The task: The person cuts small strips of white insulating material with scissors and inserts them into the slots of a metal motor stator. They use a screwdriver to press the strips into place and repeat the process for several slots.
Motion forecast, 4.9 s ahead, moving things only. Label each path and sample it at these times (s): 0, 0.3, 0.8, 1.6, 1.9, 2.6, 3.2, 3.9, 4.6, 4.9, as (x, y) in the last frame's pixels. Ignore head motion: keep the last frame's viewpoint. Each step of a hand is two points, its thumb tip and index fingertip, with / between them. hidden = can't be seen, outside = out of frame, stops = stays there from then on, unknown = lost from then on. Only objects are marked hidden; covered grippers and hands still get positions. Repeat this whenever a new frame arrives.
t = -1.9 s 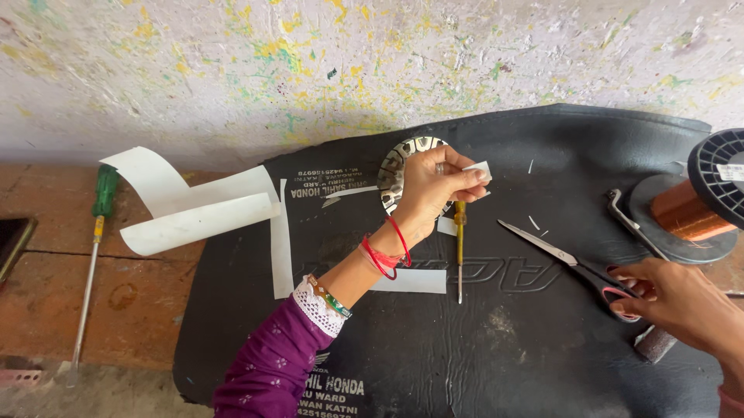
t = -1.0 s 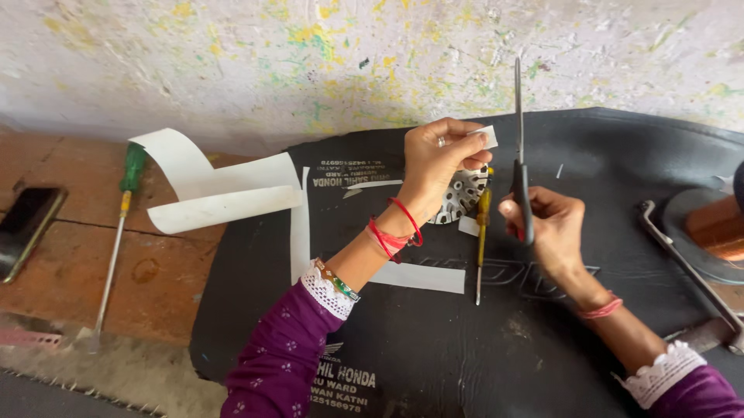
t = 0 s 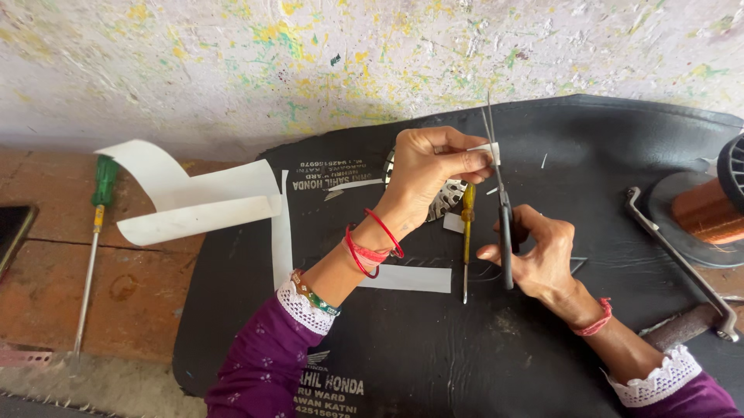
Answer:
scissors with black and red handles: (502, 194) (509, 201) (505, 202) (509, 206) (505, 209) (542, 163) (548, 157) (526, 179) (510, 198) (512, 196)
small white insulating paper piece: (486, 153) (493, 162) (489, 161) (498, 176) (500, 190) (488, 170) (479, 153) (476, 149) (479, 153) (481, 157)
left hand: (481, 154)/(485, 148) (488, 163)/(493, 156) (485, 161)/(488, 158) (494, 179)/(495, 175) (504, 190)/(503, 185) (488, 164)/(490, 156) (473, 155)/(476, 137) (474, 149)/(482, 143) (484, 162)/(485, 150) (488, 167)/(487, 153)
right hand: (475, 250)/(504, 230) (481, 261)/(508, 240) (480, 258)/(512, 252) (478, 263)/(511, 248) (475, 267)/(518, 260) (508, 209)/(521, 203) (522, 205)/(531, 207) (507, 226)/(520, 224) (486, 250)/(524, 222) (485, 246)/(526, 218)

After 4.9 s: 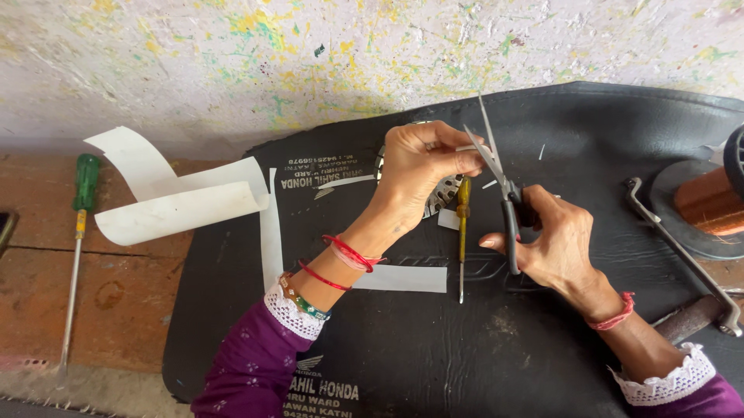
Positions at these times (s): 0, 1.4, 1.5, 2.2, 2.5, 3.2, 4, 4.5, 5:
scissors with black and red handles: (505, 187) (511, 200) (512, 201) (512, 206) (514, 204) (525, 188) stops
small white insulating paper piece: (472, 147) (482, 161) (483, 162) (482, 165) (490, 176) (479, 155) (509, 195) stops
left hand: (479, 158)/(478, 144) (490, 170)/(490, 160) (491, 173)/(490, 161) (491, 176)/(491, 167) (496, 186)/(499, 176) (470, 151)/(482, 143) (494, 194)/(510, 181) (505, 204)/(508, 194) (502, 197)/(497, 176)
right hand: (478, 239)/(519, 210) (478, 252)/(530, 233) (479, 254)/(533, 236) (482, 260)/(541, 246) (480, 256)/(535, 238) (560, 221)/(571, 189) (507, 207)/(516, 187) (518, 201)/(524, 193) (511, 207)/(521, 174)

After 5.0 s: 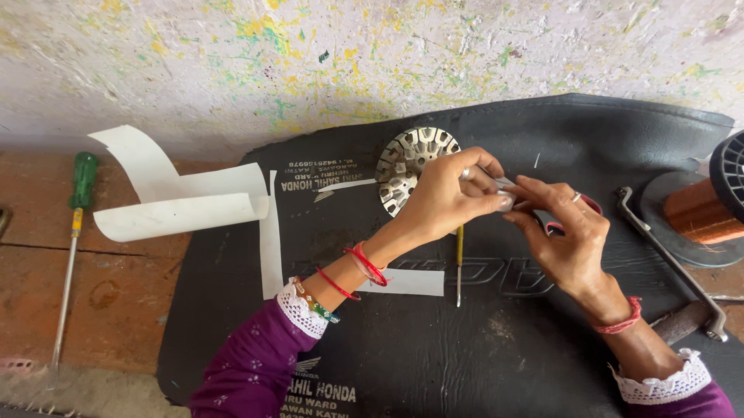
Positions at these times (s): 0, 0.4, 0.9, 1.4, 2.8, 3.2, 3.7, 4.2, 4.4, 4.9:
left hand: (500, 202)/(495, 182) (491, 191)/(499, 174) (498, 202)/(498, 191) (494, 198)/(493, 194) (509, 205)/(512, 194) (512, 207)/(515, 199) stops
right hand: (508, 213)/(519, 180) (500, 216)/(524, 190) (508, 215)/(511, 195) (506, 214)/(517, 193) (519, 208)/(527, 194) (522, 209)/(524, 199) stops

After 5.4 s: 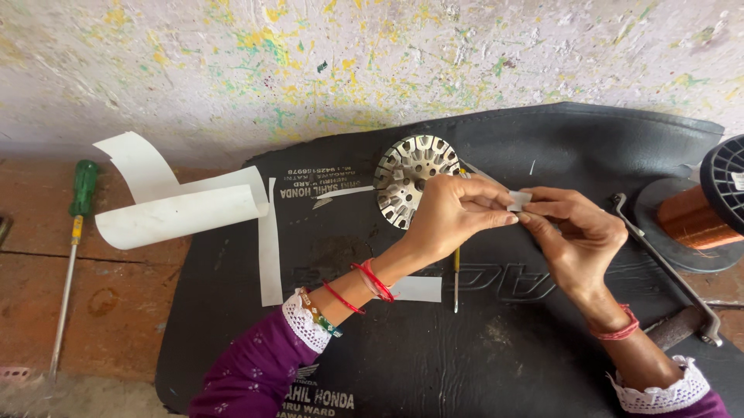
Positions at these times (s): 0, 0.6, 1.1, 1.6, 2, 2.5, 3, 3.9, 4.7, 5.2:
small white insulating paper piece: (518, 201) (515, 202) (510, 206) (508, 209) (504, 222) (500, 211) (503, 208) (520, 204) (514, 204) (508, 211)
left hand: (510, 217)/(513, 206) (499, 206)/(505, 198) (496, 207)/(501, 201) (497, 211)/(494, 211) (496, 219)/(495, 219) (491, 208)/(491, 208) (492, 209)/(488, 207) (512, 218)/(512, 205) (507, 209)/(508, 201) (504, 220)/(503, 217)
right hand: (526, 212)/(529, 205) (526, 213)/(533, 193) (520, 211)/(520, 205) (520, 215)/(521, 206) (521, 217)/(519, 213) (514, 217)/(513, 202) (509, 218)/(513, 209) (530, 209)/(533, 206) (522, 214)/(522, 206) (518, 219)/(515, 212)

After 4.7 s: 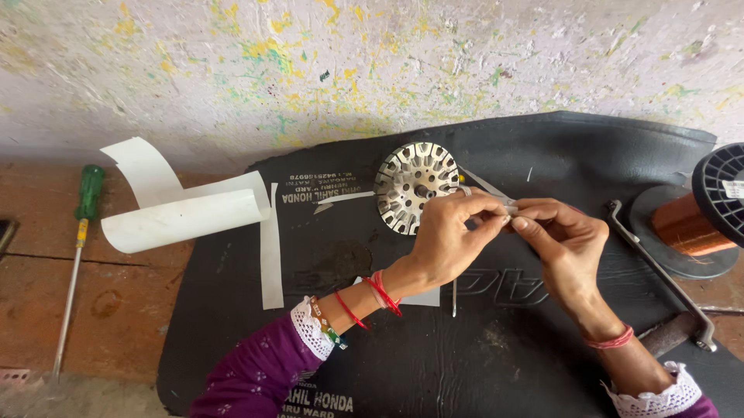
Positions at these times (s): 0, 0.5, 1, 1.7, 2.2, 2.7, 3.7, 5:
small white insulating paper piece: (511, 212) (506, 220) (506, 220) (510, 217) (482, 199) (459, 181) (465, 186) (456, 187)
round slotted metal motor stator: (417, 188) (417, 188) (417, 188) (420, 193) (424, 197) (421, 206) (429, 209) (423, 207)
left hand: (504, 217)/(505, 210) (501, 228)/(501, 225) (501, 227)/(498, 226) (433, 144)/(420, 116) (434, 160)/(442, 159) (441, 178)/(460, 176) stops
right hand: (519, 222)/(520, 214) (516, 227)/(513, 220) (515, 226)/(513, 221) (526, 222)/(524, 217) (495, 204)/(494, 203) (472, 187)/(471, 185) (472, 188)/(471, 196) (459, 193)/(463, 187)

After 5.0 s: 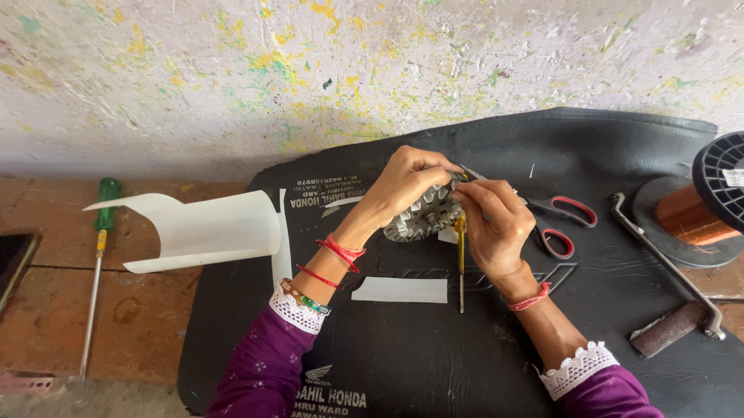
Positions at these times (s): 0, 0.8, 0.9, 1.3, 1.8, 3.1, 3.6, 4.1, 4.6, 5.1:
round slotted metal motor stator: (423, 206) (420, 204) (420, 204) (421, 204) (422, 204) (425, 204) (423, 203) (422, 204) (416, 196) (412, 194)
left hand: (444, 178)/(460, 175) (443, 176)/(455, 173) (443, 177)/(454, 175) (445, 182)/(457, 178) (442, 178)/(448, 175) (444, 181)/(450, 173) (445, 182)/(450, 177) (455, 189)/(442, 170) (422, 135)/(403, 174) (409, 135)/(384, 168)
right hand: (458, 190)/(461, 185) (456, 189)/(462, 182) (455, 190)/(466, 180) (454, 191)/(468, 182) (463, 193)/(469, 172) (454, 199)/(462, 173) (455, 194)/(461, 174) (454, 206)/(464, 167) (485, 191)/(482, 165) (478, 197)/(479, 182)

